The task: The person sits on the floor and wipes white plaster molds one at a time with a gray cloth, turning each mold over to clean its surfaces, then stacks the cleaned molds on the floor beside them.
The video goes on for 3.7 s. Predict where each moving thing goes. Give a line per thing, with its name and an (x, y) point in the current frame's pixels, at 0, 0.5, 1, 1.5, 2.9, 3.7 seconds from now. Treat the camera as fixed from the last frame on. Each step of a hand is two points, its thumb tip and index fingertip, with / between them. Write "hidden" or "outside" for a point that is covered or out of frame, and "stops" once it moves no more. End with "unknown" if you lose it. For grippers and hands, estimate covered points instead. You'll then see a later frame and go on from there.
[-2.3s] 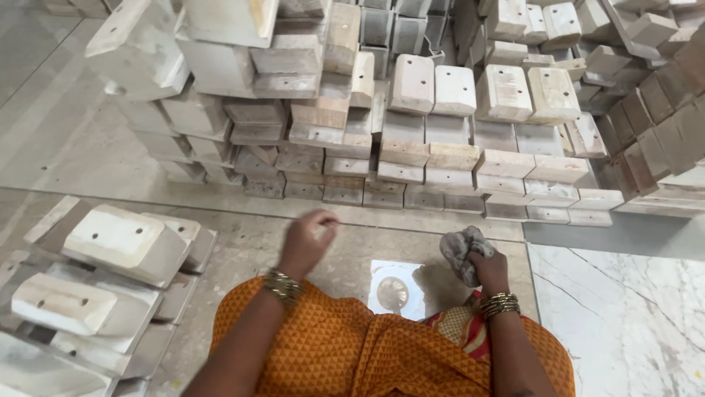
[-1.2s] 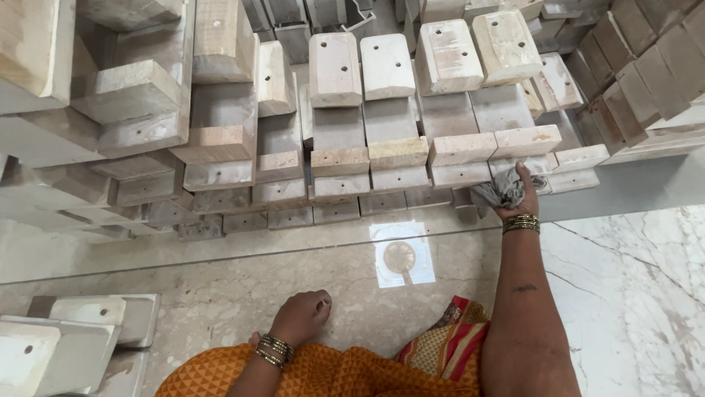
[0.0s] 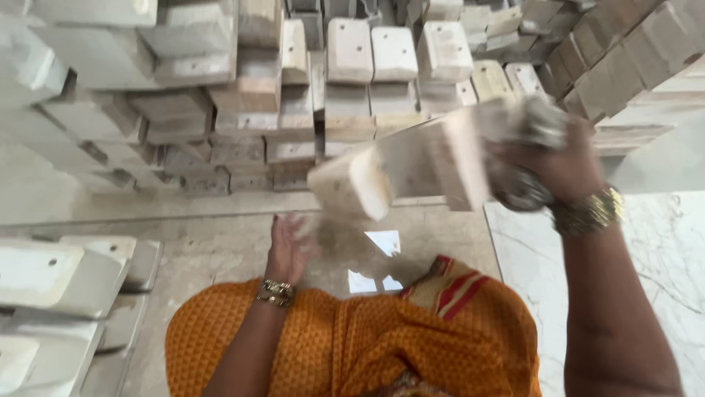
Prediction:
gray cloth: (529, 154) (387, 175) (414, 132) (375, 179) (331, 191) (393, 199)
white plaster mold: (413, 160) (373, 226) (370, 218) (350, 223) (345, 243) (351, 215)
left hand: (273, 219)/(295, 212) (346, 236)/(316, 193) (348, 222)/(340, 214) (338, 220)/(327, 200) (337, 221)/(332, 209) (340, 232)/(326, 219)
right hand: (503, 139)/(512, 131) (406, 191)/(385, 181) (412, 151)/(412, 129) (369, 181)/(376, 165) (317, 218)/(316, 196) (396, 200)/(377, 199)

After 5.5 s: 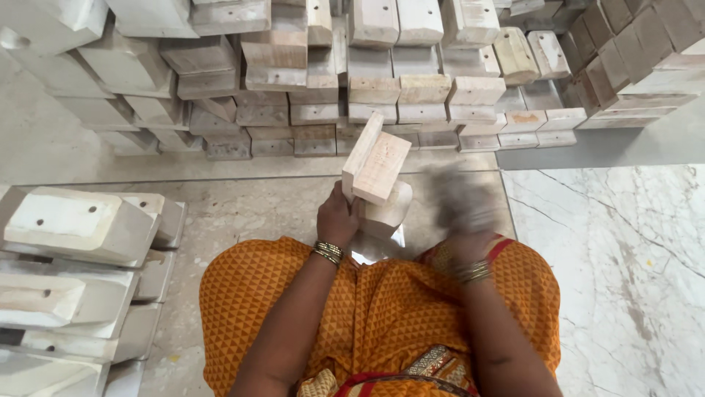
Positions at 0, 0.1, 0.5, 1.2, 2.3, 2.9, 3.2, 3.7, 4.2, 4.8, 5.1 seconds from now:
gray cloth: (460, 198) (518, 183) (401, 203) (405, 197) (415, 173) (388, 217) (392, 210) (368, 244) (429, 187) (410, 193) (389, 181)
white plaster mold: (377, 182) (375, 184) (369, 177) (375, 188) (362, 194) (346, 182) (348, 177) (351, 178) (361, 177) (354, 190) (346, 184)
left hand: (359, 198)/(345, 182) (356, 197)/(344, 179) (348, 194)/(337, 168) (354, 198)/(340, 171) (348, 204)/(323, 189) (347, 204)/(332, 179) (342, 193)/(329, 171) (342, 195)/(333, 178) (340, 188)/(335, 166) (337, 183)/(329, 168) (342, 191)/(335, 169)
right hand: (457, 214)/(453, 196) (496, 199)/(503, 189) (358, 221)/(359, 197) (420, 210)/(429, 201) (410, 188)/(417, 178) (375, 224)/(380, 213) (386, 203)/(391, 197) (361, 230)/(362, 234) (429, 185)/(431, 183) (410, 196)/(418, 193) (376, 195)/(394, 172)

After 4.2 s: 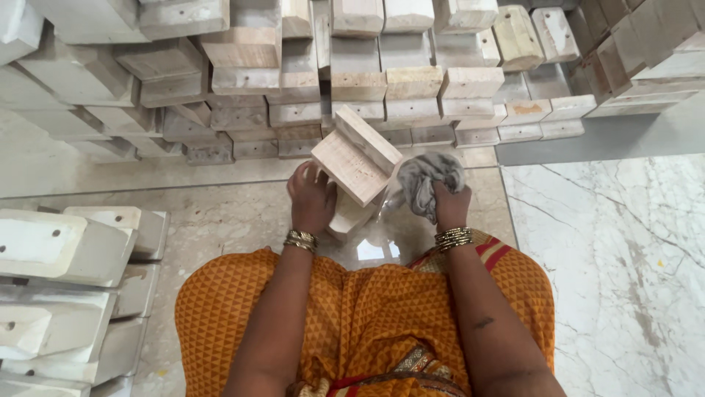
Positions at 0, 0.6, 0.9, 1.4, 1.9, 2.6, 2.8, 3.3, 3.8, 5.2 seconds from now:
gray cloth: (425, 181) (406, 189) (379, 180) (370, 226) (424, 170) (347, 189) (381, 154) (405, 160) (364, 230) (370, 206)
white plaster mold: (354, 173) (347, 186) (338, 180) (345, 183) (355, 177) (347, 164) (344, 182) (352, 181) (354, 180) (337, 166)
left hand: (331, 186)/(325, 164) (329, 181)/(319, 165) (334, 189)/(324, 167) (335, 185)/(320, 163) (338, 179)/(321, 158) (337, 182)/(323, 159) (340, 181)/(324, 159) (342, 183)/(327, 159) (306, 168)/(296, 152) (357, 183)/(336, 152)
right hand: (426, 180)/(428, 177) (405, 192)/(414, 188) (366, 195)/(384, 170) (358, 213)/(363, 211) (413, 178)/(419, 178) (357, 193)/(368, 173) (369, 161)/(379, 146) (414, 171)/(414, 167) (358, 220)/(363, 210) (357, 209)/(386, 183)

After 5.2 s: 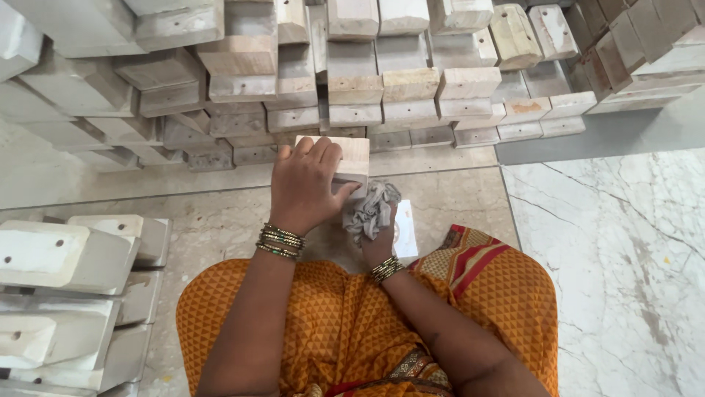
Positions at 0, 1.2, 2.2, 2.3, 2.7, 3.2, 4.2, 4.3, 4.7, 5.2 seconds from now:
gray cloth: (370, 210) (383, 204) (352, 255) (372, 254) (410, 186) (404, 171) (390, 206) (390, 194) (431, 177) (419, 186)
white plaster mold: (336, 171) (349, 164) (344, 188) (343, 189) (336, 184) (336, 180) (350, 180) stops
left hand: (355, 188)/(334, 158) (388, 150)/(365, 136) (344, 202)/(321, 162) (341, 203)/(318, 154) (367, 223)/(301, 190) (350, 213)/(302, 162) (357, 218)/(320, 162) (354, 214)/(320, 161) (355, 213)/(322, 160) (359, 200)/(315, 154)
right hand: (357, 213)/(386, 186) (359, 204)/(367, 187) (358, 270)/(362, 259) (376, 258)/(377, 254) (410, 184)/(412, 179) (403, 174)/(406, 167) (387, 226)/(388, 209) (387, 214)/(389, 197) (424, 171)/(431, 166) (420, 173)/(420, 172)

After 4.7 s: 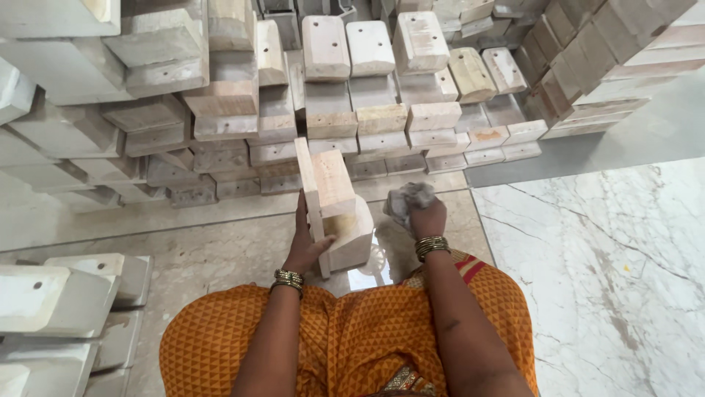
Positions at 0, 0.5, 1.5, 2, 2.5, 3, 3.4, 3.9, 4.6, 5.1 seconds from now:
gray cloth: (408, 203) (397, 212) (342, 254) (385, 239) (390, 262) (391, 268) (384, 232) (349, 234) (367, 251) (348, 247)
white plaster mold: (333, 210) (330, 210) (291, 232) (308, 236) (317, 236) (328, 239) (317, 239) (308, 240) (314, 244) (308, 243)
left hand: (338, 241)/(304, 191) (340, 229)/(296, 186) (290, 218)/(260, 220) (299, 220)/(300, 217) (296, 224)/(312, 216) (300, 216)/(304, 228) (281, 220)/(287, 228) (281, 224)/(289, 237) (295, 233)/(280, 245) (318, 238)/(305, 229)
right hand: (401, 197)/(407, 193) (397, 200)/(397, 199) (339, 271)/(328, 250) (382, 216)/(379, 230) (367, 225)/(349, 234) (368, 232)/(365, 250) (379, 215)/(387, 225) (351, 255)/(364, 233) (361, 247)/(367, 249) (341, 238)/(340, 241)

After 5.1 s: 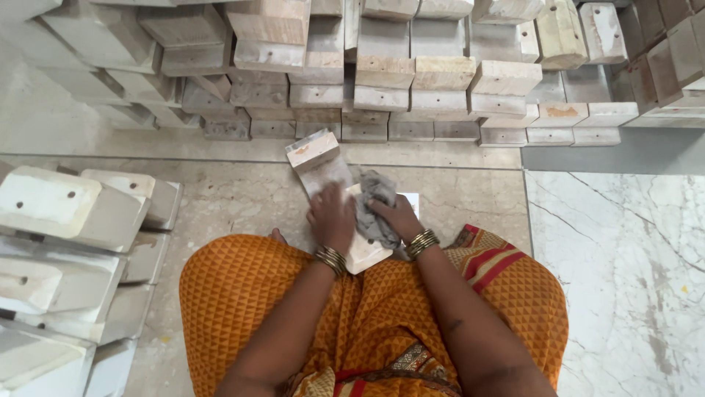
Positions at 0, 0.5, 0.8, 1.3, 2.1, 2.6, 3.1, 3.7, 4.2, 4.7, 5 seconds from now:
gray cloth: (377, 207) (382, 209) (392, 231) (395, 235) (380, 213) (419, 198) (389, 211) (393, 219) (416, 184) (367, 190) (351, 216)
white plaster mold: (336, 196) (337, 196) (337, 195) (338, 191) (337, 195) (329, 180) (306, 167) (301, 175) (318, 169) (328, 164) (333, 165)
left hand: (348, 193)/(336, 181) (352, 197)/(349, 186) (351, 197)/(348, 184) (354, 195)/(350, 180) (318, 158)/(306, 178) (304, 150)/(292, 143) (278, 150)/(270, 147) (267, 164)/(256, 164) (284, 159)/(277, 155) (322, 165)/(307, 156) (329, 166)/(313, 155)
right hand: (372, 197)/(370, 200) (378, 201)/(377, 203) (388, 227)/(396, 233) (391, 228)/(404, 230) (372, 232)/(394, 206) (420, 186)/(420, 184) (395, 179)/(374, 193) (381, 185)/(376, 207) (416, 170)/(438, 170) (366, 205)/(380, 182) (347, 239)/(342, 228)

